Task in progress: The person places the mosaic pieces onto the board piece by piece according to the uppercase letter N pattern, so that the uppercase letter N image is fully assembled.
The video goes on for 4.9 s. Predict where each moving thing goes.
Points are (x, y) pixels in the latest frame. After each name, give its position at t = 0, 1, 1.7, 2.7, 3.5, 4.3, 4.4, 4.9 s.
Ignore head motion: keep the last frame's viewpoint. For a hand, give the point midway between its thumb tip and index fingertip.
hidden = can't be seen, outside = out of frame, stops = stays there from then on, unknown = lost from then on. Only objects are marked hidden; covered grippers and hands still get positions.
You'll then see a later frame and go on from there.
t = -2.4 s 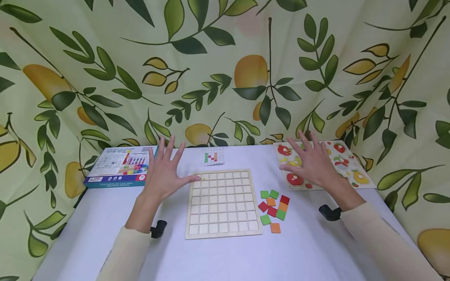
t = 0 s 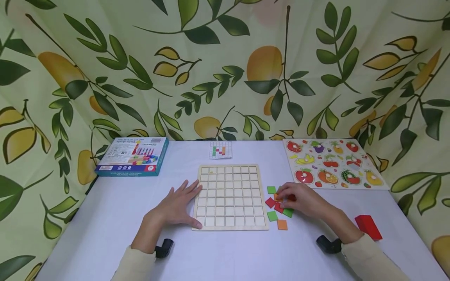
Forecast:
orange square tile: (277, 197) (278, 198) (276, 197) (251, 177) (239, 183) stops
right hand: (280, 205) (281, 206) (276, 201) (252, 180) (240, 185) stops

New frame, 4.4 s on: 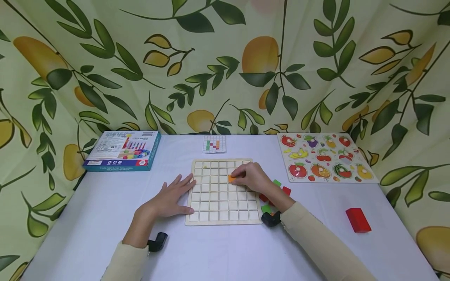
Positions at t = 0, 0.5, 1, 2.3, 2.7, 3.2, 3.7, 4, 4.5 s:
right hand: (233, 182) (232, 181) (232, 181) (247, 168) (264, 177) (283, 194) (285, 196) stops

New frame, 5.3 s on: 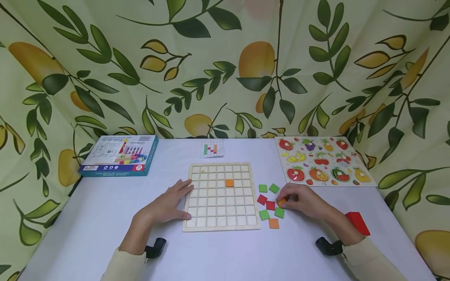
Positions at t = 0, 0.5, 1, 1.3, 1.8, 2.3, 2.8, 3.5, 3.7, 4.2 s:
orange square tile: (282, 202) (280, 201) (275, 197) (267, 194) (244, 193) (232, 190) stops
right hand: (282, 206) (282, 204) (276, 199) (266, 198) (244, 198) (233, 193) stops

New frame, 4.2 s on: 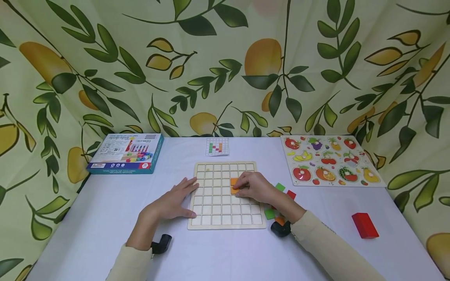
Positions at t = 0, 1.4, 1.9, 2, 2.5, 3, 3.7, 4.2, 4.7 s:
orange square tile: (280, 221) (280, 221) (280, 221) (280, 221) (280, 222) (279, 224) (278, 223) (280, 223) (276, 210)
right hand: (235, 194) (268, 204) (282, 220) (282, 223) (282, 225) (281, 227) (280, 227) (282, 229) (279, 219)

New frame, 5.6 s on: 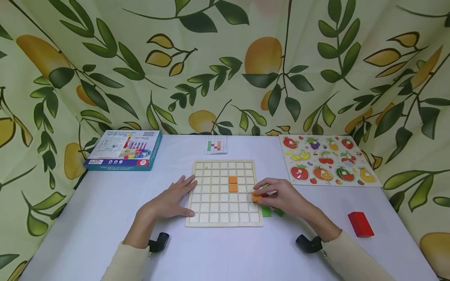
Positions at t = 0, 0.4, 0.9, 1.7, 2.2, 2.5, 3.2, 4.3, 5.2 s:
orange square tile: (257, 197) (248, 195) (236, 195) stops
right hand: (257, 202) (249, 200) (235, 199) (234, 201) (234, 201) (234, 201) (234, 202) (254, 191) (274, 203)

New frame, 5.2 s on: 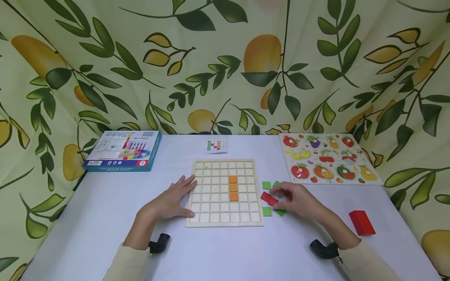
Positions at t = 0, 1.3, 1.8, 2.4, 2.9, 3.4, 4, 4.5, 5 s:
red square tile: (273, 201) (271, 203) (271, 201) (272, 199) (265, 193) (250, 200) (236, 206) stops
right hand: (274, 202) (272, 206) (270, 206) (269, 204) (263, 199) (250, 205) (235, 211) stops

